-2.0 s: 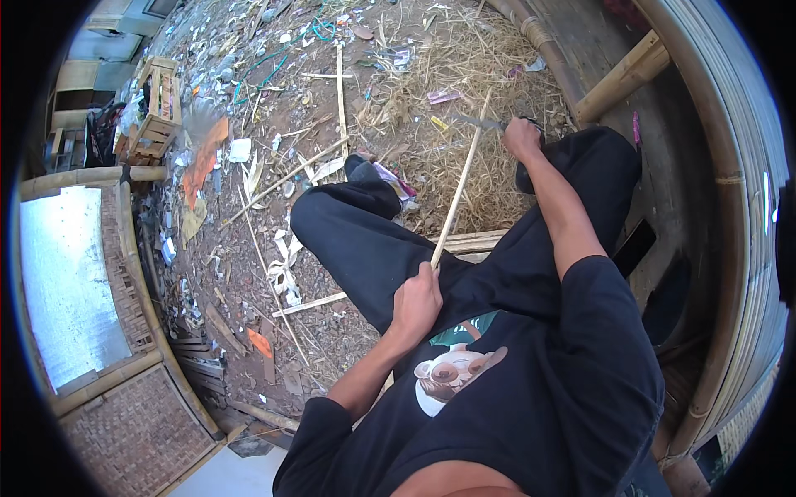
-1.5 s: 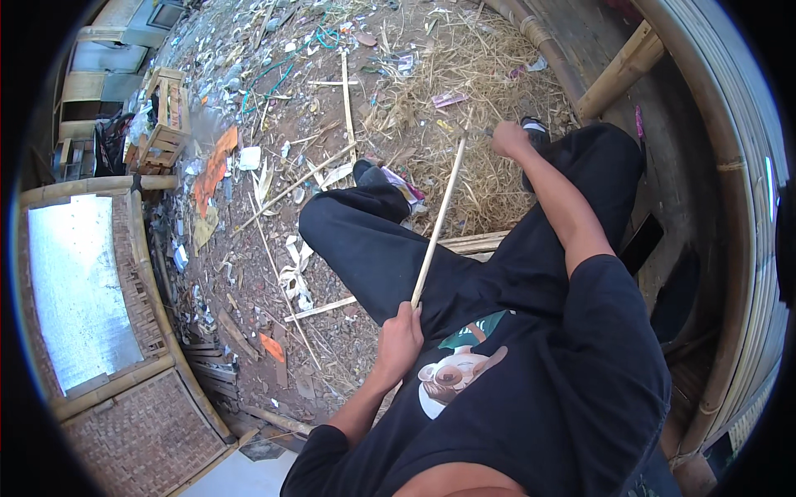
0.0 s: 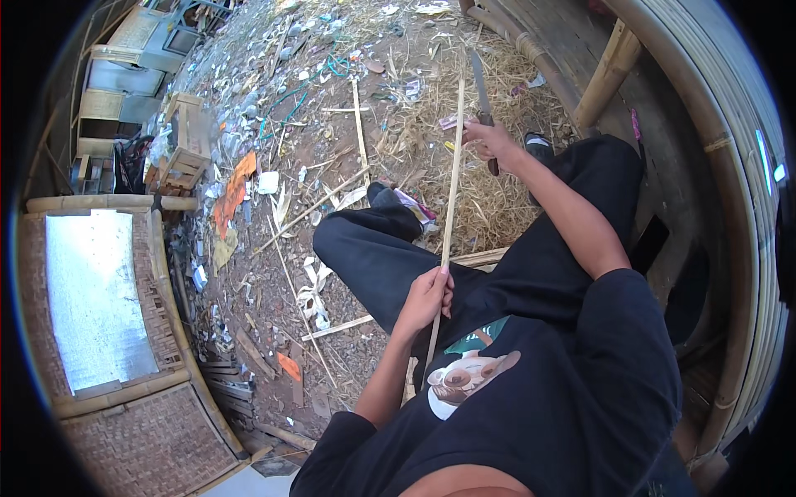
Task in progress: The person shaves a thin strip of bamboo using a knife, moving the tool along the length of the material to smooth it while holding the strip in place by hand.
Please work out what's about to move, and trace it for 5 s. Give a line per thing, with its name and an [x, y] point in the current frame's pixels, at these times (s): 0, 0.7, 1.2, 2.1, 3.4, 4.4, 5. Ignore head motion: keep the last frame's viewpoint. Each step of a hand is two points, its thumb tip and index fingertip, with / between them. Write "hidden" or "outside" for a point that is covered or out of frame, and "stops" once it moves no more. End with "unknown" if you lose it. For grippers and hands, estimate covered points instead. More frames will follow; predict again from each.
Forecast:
thin bamboo strip: [449, 226] [435, 218] [448, 216] [445, 222] [434, 235] [441, 243] [431, 241]
black-handled knife: [484, 109] [445, 157] [464, 132] [459, 157] [461, 126] [463, 123] [437, 170]
left hand: [447, 264]/[449, 283] [443, 188]/[452, 195] [456, 190]/[456, 180] [452, 200]/[461, 193] [434, 204]/[449, 197] [444, 204]/[457, 202] [437, 209]/[450, 205]
right hand: [469, 121]/[462, 125] [457, 164]/[472, 158] [482, 132]/[499, 130] [477, 154]/[485, 147] [484, 129]/[491, 124] [480, 132]/[485, 125] [469, 168]/[472, 159]

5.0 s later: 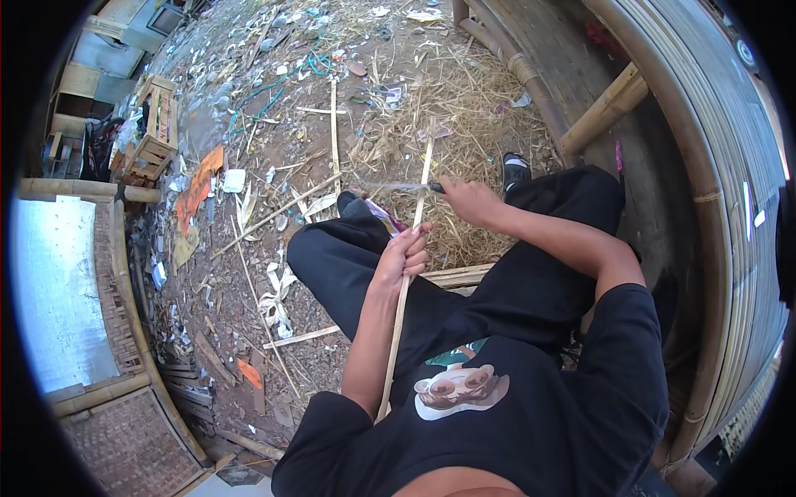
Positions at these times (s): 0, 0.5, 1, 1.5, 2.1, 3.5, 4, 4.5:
black-handled knife: [417, 186] [480, 135] [424, 180] [448, 145] [415, 194] [419, 184] [446, 129] [430, 150]
left hand: [417, 229]/[431, 226] [410, 224]/[425, 219] [421, 227]/[429, 217] [424, 234]/[433, 226] [423, 237]/[434, 229] [413, 231]/[426, 224] [412, 225]/[429, 222] [409, 228]/[414, 244]
right hand: [450, 187]/[454, 177] [481, 138]/[494, 137] [443, 182]/[457, 175] [460, 153]/[471, 149] [447, 182]/[456, 175] [444, 182]/[455, 172] [459, 135]/[465, 143] [457, 149]/[469, 152]

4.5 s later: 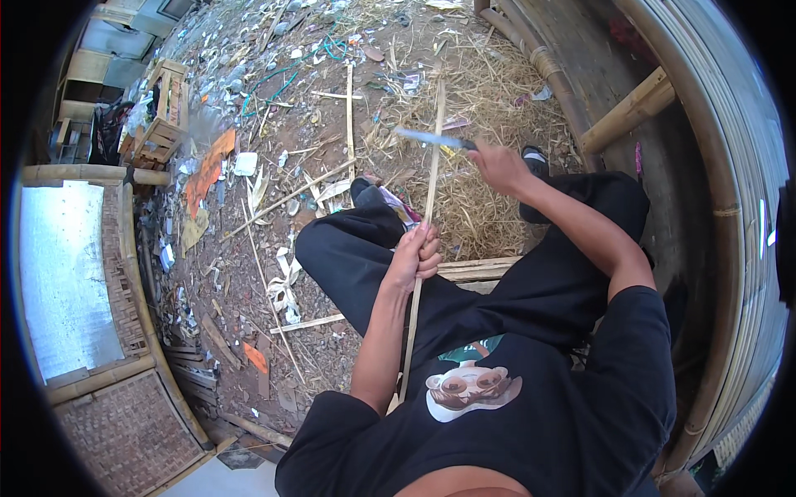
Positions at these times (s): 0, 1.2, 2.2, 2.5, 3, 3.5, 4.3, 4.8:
thin bamboo strip: [424, 242] [444, 244] [433, 210] [426, 202] [432, 207] [442, 213] [445, 149] [472, 138]
black-handled knife: [448, 140] [497, 81] [492, 57] [491, 50] [477, 49] [475, 52] [449, 73] [489, 61]
left hand: [425, 219]/[429, 236] [421, 198]/[455, 208] [434, 222]/[443, 223] [430, 216]/[435, 208] [441, 227]/[439, 213] [446, 242]/[453, 235] [448, 188]/[452, 195] [450, 221]/[457, 235]
right hand: [476, 141]/[487, 144] [474, 106]/[481, 117] [477, 56]/[481, 71] [476, 51]/[468, 65] [457, 59]/[456, 72] [449, 65]/[463, 76] [437, 105]/[454, 113] [471, 80]/[481, 87]

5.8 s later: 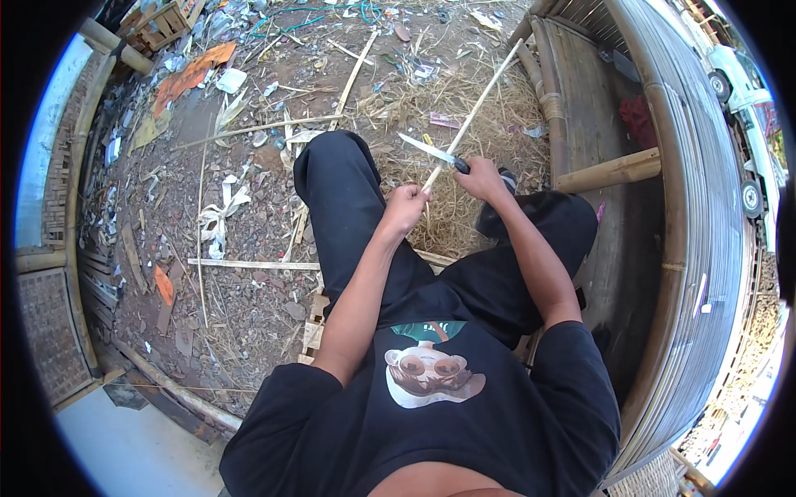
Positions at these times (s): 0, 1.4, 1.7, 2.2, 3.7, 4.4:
black-handled knife: [443, 155] [483, 139] [488, 129] [425, 194] [420, 192] [462, 145]
right hand: [460, 171]/[470, 172] [490, 153]/[496, 153] [492, 148]/[499, 148] [452, 207]/[458, 206] [431, 199]/[439, 201] [473, 157]/[476, 162]

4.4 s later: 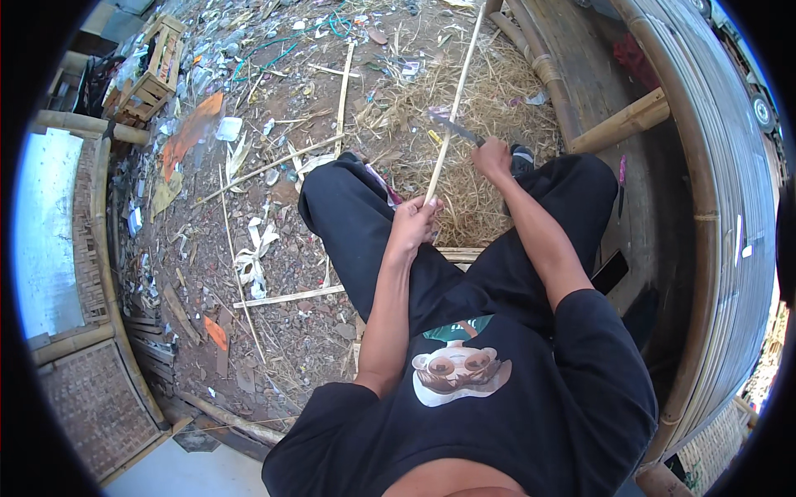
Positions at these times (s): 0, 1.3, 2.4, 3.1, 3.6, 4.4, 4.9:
thin bamboo strip: [448, 134] [447, 129] [451, 133] [448, 142] [451, 136] [456, 163] [447, 170]
black-handled knife: [466, 133] [506, 91] [466, 113] [455, 138] [465, 115] [478, 111] [447, 177]
left hand: [437, 198]/[444, 203] [424, 214]/[433, 214] [427, 216]/[436, 218] [429, 216]/[438, 217] [433, 203]/[441, 208] [445, 221]/[443, 234] [442, 214]/[447, 217]
right hand: [480, 143]/[485, 146] [521, 110]/[530, 109] [496, 126]/[501, 127] [486, 131]/[496, 133] [476, 129]/[489, 135] [460, 125]/[469, 129] [468, 188]/[477, 188]

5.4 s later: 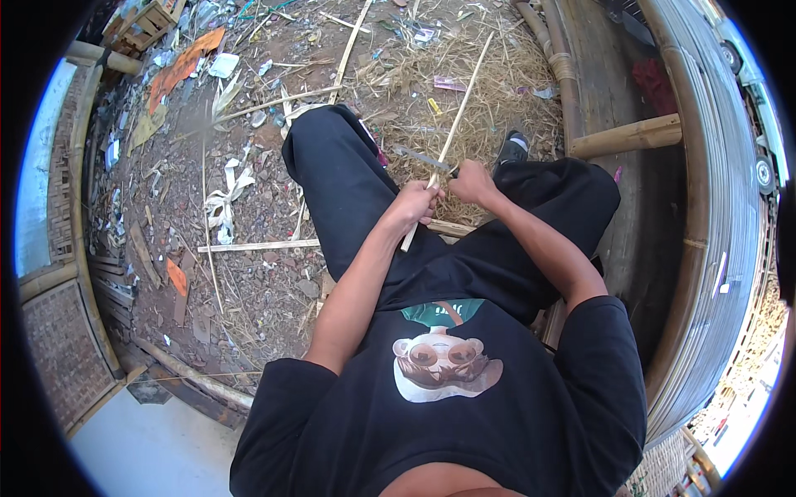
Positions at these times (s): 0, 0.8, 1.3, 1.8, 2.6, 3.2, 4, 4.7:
thin bamboo strip: [448, 143] [444, 140] [445, 155] [443, 151] [441, 163] [422, 176] [411, 187] [410, 186]
black-handled knife: [435, 163] [426, 170] [442, 155] [435, 162] [451, 132] [441, 129] [410, 167] [411, 161]
left hand: [437, 181]/[442, 191] [429, 189]/[424, 197] [427, 205]/[425, 211] [424, 207]/[422, 206] [406, 252]/[403, 238] [378, 272]/[380, 260] [382, 252]/[384, 264] [380, 254]/[383, 265]
right hand: [448, 178]/[464, 179] [450, 178]/[456, 177] [459, 171]/[464, 168] [460, 173]/[461, 173] [469, 145]/[470, 145] [456, 146]/[458, 146] [436, 178]/[438, 175] [443, 171]/[446, 170]

